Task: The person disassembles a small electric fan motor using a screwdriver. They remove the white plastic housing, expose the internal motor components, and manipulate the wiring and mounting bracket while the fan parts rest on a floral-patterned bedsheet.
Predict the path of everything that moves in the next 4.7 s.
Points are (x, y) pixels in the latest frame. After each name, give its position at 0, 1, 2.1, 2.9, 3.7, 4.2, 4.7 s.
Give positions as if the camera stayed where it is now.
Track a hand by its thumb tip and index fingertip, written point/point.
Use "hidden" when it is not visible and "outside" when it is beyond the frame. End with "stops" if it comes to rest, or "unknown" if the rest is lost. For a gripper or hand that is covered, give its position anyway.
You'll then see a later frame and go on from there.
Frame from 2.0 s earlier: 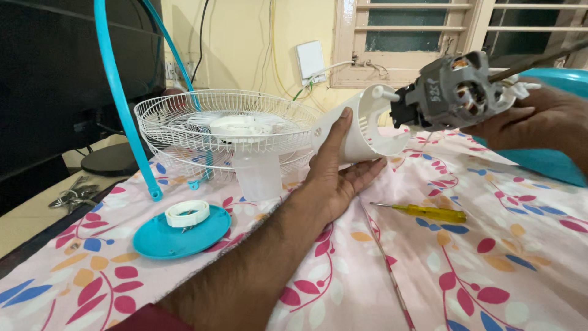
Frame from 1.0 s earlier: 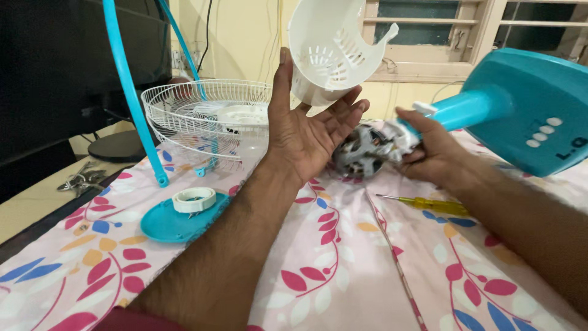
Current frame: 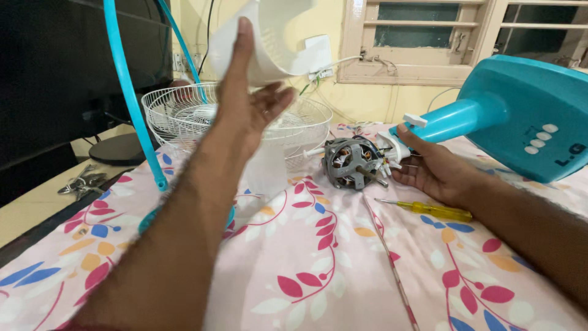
white plastic motor housing: (262, 41) (190, 87) (219, 88) (210, 94) stops
teal fan stand with motor: (458, 120) (456, 119) (458, 118) (460, 121) (465, 114) (467, 125) (468, 126)
left hand: (241, 32)/(249, 59) (245, 70)/(237, 57) (216, 102)/(216, 75) (345, 188)/(327, 165) (368, 196)/(335, 158) (387, 163)/(341, 128) (386, 171)/(335, 135)
right hand: (401, 130)/(397, 142) (402, 132)/(397, 144) (403, 134)/(398, 142) (426, 133)/(419, 132) (435, 131)/(426, 126) (445, 118)/(430, 129) (442, 118)/(428, 128)

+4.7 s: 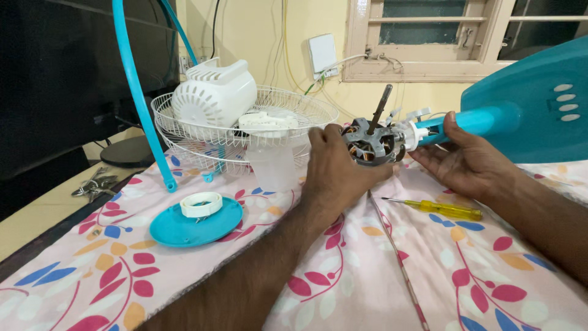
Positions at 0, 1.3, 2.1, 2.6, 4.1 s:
teal fan stand with motor: (476, 122) (458, 128) (460, 125) stops
yellow screwdriver: (439, 209) (430, 207) (414, 174) (424, 145) (451, 142)
left hand: (392, 170)/(340, 134) (380, 174)/(335, 127) (384, 179)/(338, 129) (386, 165)/(349, 130) (358, 128)/(384, 155)
right hand: (449, 114)/(434, 125) (439, 215)/(424, 200) (421, 182)/(414, 171) (422, 153)/(420, 159) (451, 129)/(442, 135)

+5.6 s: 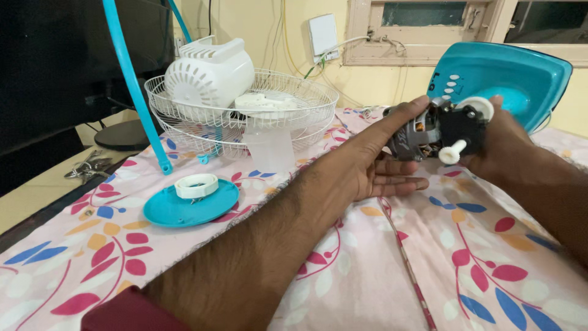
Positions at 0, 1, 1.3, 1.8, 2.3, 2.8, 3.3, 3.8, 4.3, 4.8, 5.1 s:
teal fan stand with motor: (487, 103) (512, 62) (506, 69) (488, 89) (480, 77) (479, 94) (481, 101) (489, 99) (499, 94) (494, 65) (494, 61)
yellow screwdriver: hidden (497, 121) (488, 127) (475, 135) (495, 102) (491, 112) (483, 127) (477, 140) (486, 138) (508, 92) (510, 89)
left hand: (417, 101)/(414, 143) (396, 127)/(390, 135) (387, 119)/(382, 134) (364, 100)/(367, 132) (343, 106)/(377, 120) (347, 111)/(375, 131) (353, 124)/(368, 131) (362, 117)/(373, 129) (364, 116)/(375, 125) (345, 92)/(365, 120) (342, 90)/(364, 121)
right hand: (443, 140)/(443, 119) (486, 80)/(481, 90) (470, 86)/(468, 96) (452, 102)/(451, 110) (441, 94)/(443, 93) (436, 111)/(443, 116) (441, 116)/(439, 117) (458, 114)/(449, 112) (463, 113)/(457, 110) (458, 94)/(462, 86) (456, 85)/(460, 78)

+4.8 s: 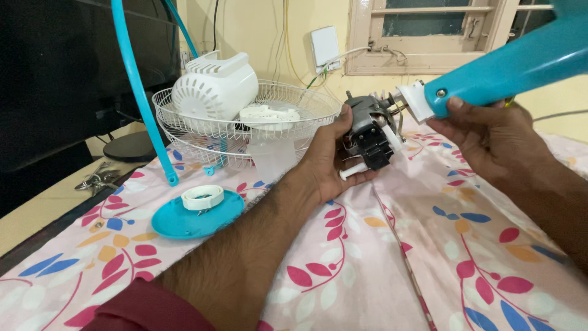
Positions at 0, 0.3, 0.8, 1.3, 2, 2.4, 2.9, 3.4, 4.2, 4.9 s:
teal fan stand with motor: (492, 77) (491, 74) (482, 118) (475, 126) (484, 125) (490, 124) (497, 120) (502, 123) stops
yellow screwdriver: (506, 103) (508, 100) (498, 130) (490, 153) (430, 138) (430, 136) (444, 131) (438, 135) (439, 135) (434, 138)
left hand: (346, 104)/(366, 130) (343, 103)/(365, 132) (354, 119)/(364, 135) (346, 135)/(353, 140) (348, 129)/(336, 147) (375, 138)/(366, 123) (388, 174)/(379, 130) (378, 178)/(383, 133) stops
right hand: (457, 105)/(461, 97) (454, 97)/(459, 90) (441, 123)/(442, 126) (484, 130)/(480, 141) (430, 142)/(422, 145) (429, 145)/(430, 140) (438, 142)/(432, 131) (438, 144)/(429, 135) (434, 143)/(426, 134) (427, 142)/(426, 140)

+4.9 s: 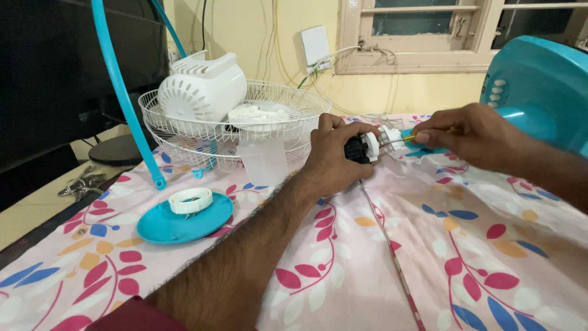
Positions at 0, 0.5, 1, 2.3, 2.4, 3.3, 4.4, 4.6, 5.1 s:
right hand: (416, 140)/(415, 138) (418, 149)/(411, 134) (416, 136)/(412, 133) (413, 155)/(408, 140) (415, 144)/(405, 138) (417, 143)/(423, 145) (422, 133)/(421, 137) (423, 141)/(420, 134) (412, 151)/(413, 138)

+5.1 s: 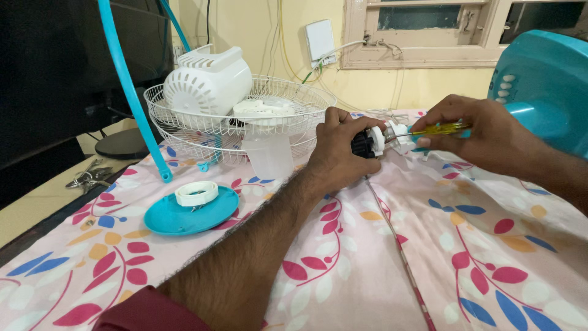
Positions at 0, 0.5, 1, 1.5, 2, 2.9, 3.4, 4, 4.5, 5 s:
yellow screwdriver: (433, 130) (425, 132) (413, 125) (416, 122) (418, 135) (431, 133) (434, 131) (431, 132) (406, 123) (421, 117)
left hand: (374, 170)/(382, 128) (375, 170)/(384, 126) (375, 171)/(381, 126) (375, 170)/(381, 125) (378, 165)/(384, 127) (392, 153)/(383, 129) (392, 148)/(384, 127) (392, 148)/(384, 127) (391, 153)/(382, 127) (387, 157)/(381, 126)
right hand: (418, 146)/(420, 134) (406, 146)/(406, 145) (391, 138)/(398, 153) (400, 138)/(392, 135) (418, 140)/(419, 139) (426, 136)/(421, 131) (421, 145)/(420, 132) (417, 147)/(422, 132) (389, 135)/(397, 150) (400, 143)/(393, 138)

